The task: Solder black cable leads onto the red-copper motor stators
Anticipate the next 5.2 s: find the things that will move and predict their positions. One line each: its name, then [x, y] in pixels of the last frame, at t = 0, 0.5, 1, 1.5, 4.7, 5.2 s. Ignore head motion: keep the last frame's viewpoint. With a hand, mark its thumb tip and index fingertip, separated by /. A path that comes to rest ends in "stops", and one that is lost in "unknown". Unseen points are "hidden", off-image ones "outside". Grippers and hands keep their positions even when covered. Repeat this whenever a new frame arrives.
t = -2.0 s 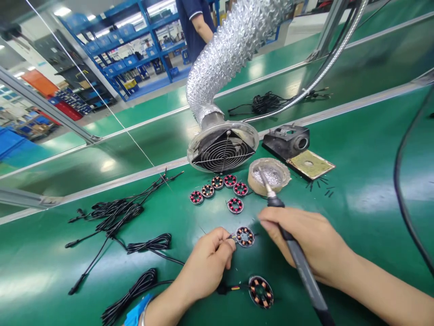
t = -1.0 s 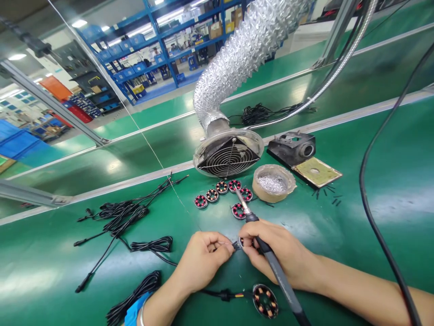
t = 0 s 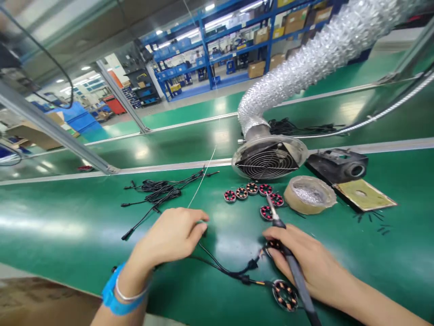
soldering iron: [288, 254] [291, 290] [237, 227] [194, 138] [410, 212] [393, 224]
copper-wound motor stator: [273, 246] [276, 274] [232, 209] hidden hidden hidden
copper-wound motor stator: [285, 294] [280, 301] [234, 222] hidden hidden hidden
coiled black cable: [201, 234] [187, 248] hidden hidden hidden hidden
coiled black cable: [155, 267] [176, 259] hidden hidden hidden hidden
bunch of black cables: [285, 127] [285, 127] hidden hidden [191, 137] [113, 172]
thin solder wire: [202, 179] [186, 159] [163, 152] [145, 147] [241, 107] [268, 175]
left hand: [203, 228]/[209, 223] [162, 263]/[174, 245] unknown
right hand: [274, 244]/[264, 237] [277, 296]/[271, 265] [236, 216]/[221, 203] [190, 141]/[192, 136] [362, 200]/[366, 198] [349, 200]/[347, 202]

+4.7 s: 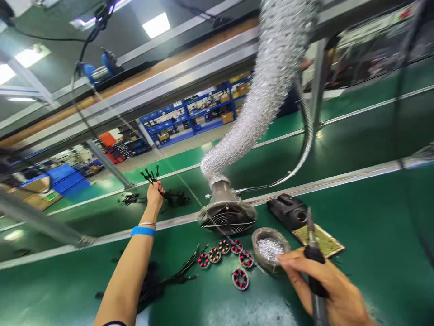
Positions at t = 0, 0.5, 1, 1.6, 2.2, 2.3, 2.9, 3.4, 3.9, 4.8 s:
soldering iron: [316, 276] [307, 292] [301, 300] outside outside outside outside outside outside outside
bunch of black cables: [166, 195] [66, 268] [131, 296] [133, 303] stops
red-wound motor stator: [240, 279] [240, 279] [240, 279] [240, 279] outside outside outside outside outside outside
thin solder wire: [186, 186] [219, 242] [216, 246] [172, 220] [172, 221] [173, 223] [166, 222] [165, 220] [156, 222] [185, 224]
left hand: [159, 177]/[161, 177] [81, 248]/[88, 251] [177, 297]/[188, 284] outside [219, 323]/outside outside outside outside outside outside
right hand: [288, 263]/[285, 264] [275, 269]/[280, 266] [269, 270]/[273, 279] outside outside/[230, 325] outside outside outside outside outside

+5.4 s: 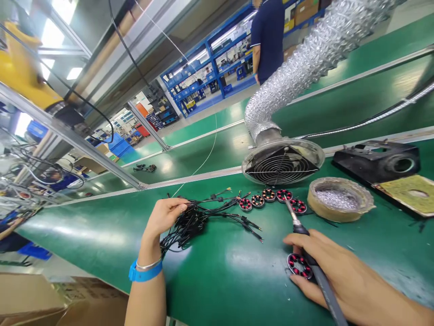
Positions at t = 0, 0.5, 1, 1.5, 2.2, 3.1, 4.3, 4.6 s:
soldering iron: [313, 264] [313, 266] [314, 262] [312, 262] [344, 270] [340, 266] [323, 266] [328, 264]
red-wound motor stator: [299, 266] [299, 266] [299, 265] [300, 265] [314, 263] [304, 261] [295, 254] [298, 256]
coiled black cable: [182, 216] [180, 215] [186, 225] [194, 235] [168, 246] [202, 275] [200, 261] [201, 261]
thin solder wire: [212, 149] [215, 149] [216, 158] [233, 161] [205, 162] [221, 155] [225, 155] [225, 156]
left hand: [186, 204]/[190, 204] [184, 208]/[183, 211] [201, 203]/[199, 211] [225, 233]/[227, 227] [215, 246]/[218, 249] [294, 249]/[294, 267] [290, 249]/[285, 261] [292, 246]/[283, 259]
right hand: [297, 267]/[284, 244] [295, 265]/[284, 242] [295, 264]/[283, 241] [298, 262]/[285, 241] [305, 257]/[301, 232] [306, 248]/[302, 237] [299, 247]/[286, 245] [299, 245]/[289, 236]

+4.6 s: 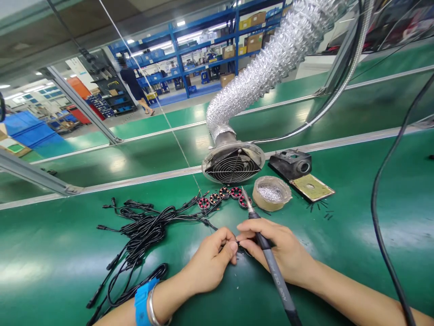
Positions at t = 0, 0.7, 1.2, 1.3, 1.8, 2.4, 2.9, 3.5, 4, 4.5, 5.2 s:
soldering iron: [266, 249] [276, 251] [314, 247] [313, 247] [312, 248] [314, 266] [317, 264] [272, 254] [275, 255] [271, 254] [315, 261]
red-wound motor stator: [245, 247] [253, 245] [253, 245] [253, 245] [253, 245] [253, 245] [253, 245] [251, 246] [258, 245] [255, 243] [256, 240]
coiled black cable: [151, 278] [157, 271] [158, 271] [159, 270] [160, 269] [161, 268] [161, 268] [159, 271] [162, 268] stops
thin solder wire: [184, 154] [177, 158] [181, 162] [182, 163] [182, 164] [183, 164] [182, 164] [181, 162] [175, 164] stops
right hand: [246, 237]/[239, 230] [254, 233]/[240, 223] [279, 241]/[271, 242] [280, 242]/[271, 243] [279, 243]/[269, 243] [277, 255]/[266, 253] [277, 251]/[264, 243] [252, 236]/[240, 238] [253, 242]/[243, 238] [252, 241]/[241, 232] [283, 253]/[268, 254]

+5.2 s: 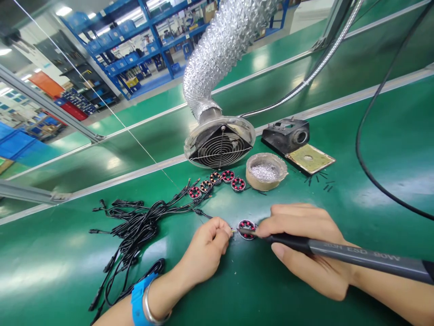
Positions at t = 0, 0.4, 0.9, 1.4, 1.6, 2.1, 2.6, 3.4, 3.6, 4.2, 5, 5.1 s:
soldering iron: [314, 246] [313, 249] [321, 251] [305, 239] [281, 246] [263, 254] [267, 250] [267, 234] [270, 230] [325, 271] [324, 280] [325, 281]
red-wound motor stator: [247, 229] [247, 229] [247, 229] [247, 229] [243, 231] [242, 234] [240, 236] [243, 231] stops
thin solder wire: [149, 156] [149, 155] [150, 155] [150, 156] [150, 156] [148, 155] [151, 155] [152, 156] [150, 154] [153, 156] [158, 163] [158, 163]
right hand: [277, 240]/[261, 244] [279, 244]/[262, 246] [278, 244]/[261, 244] [266, 217]/[249, 208] [250, 226]/[242, 231] [246, 238]/[229, 239] [245, 238]/[232, 234] [246, 232]/[236, 220] [244, 231]/[236, 216] [277, 247]/[251, 228] [287, 264]/[263, 258] [286, 264]/[262, 257]

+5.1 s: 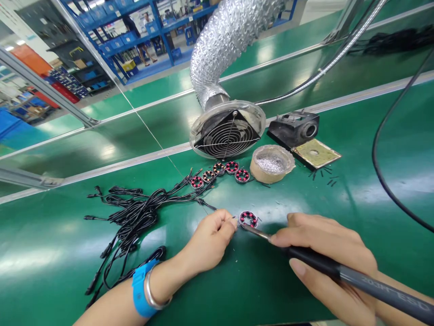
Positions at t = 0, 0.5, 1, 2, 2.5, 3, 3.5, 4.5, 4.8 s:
soldering iron: [338, 270] [341, 281] [344, 257] [267, 232] [267, 240] [304, 223] [268, 226] [266, 223] [264, 222]
red-wound motor stator: [248, 220] [248, 220] [248, 220] [245, 222] [250, 228] [265, 262] stops
coiled black cable: [152, 258] [154, 257] [155, 258] [153, 259] [238, 257] [195, 291] stops
red-wound motor stator: [241, 176] [241, 176] [241, 176] [241, 176] [241, 176] [244, 178] [251, 214] stops
thin solder wire: [161, 149] [160, 147] [159, 147] [162, 133] [177, 119] [171, 124] [159, 132] [162, 127] [144, 127]
left hand: [239, 219]/[229, 231] [241, 218]/[229, 231] [243, 219]/[229, 232] [237, 220]/[235, 231] [229, 248]/[247, 250] [240, 187]/[242, 184] [245, 209]/[232, 215] [241, 215]/[232, 216] [250, 214]/[235, 221]
right hand: [294, 253]/[272, 246] [299, 262]/[275, 251] [298, 224]/[287, 211] [249, 221]/[241, 222] [255, 230]/[243, 231] [277, 199]/[272, 196] [255, 219]/[246, 209] stops

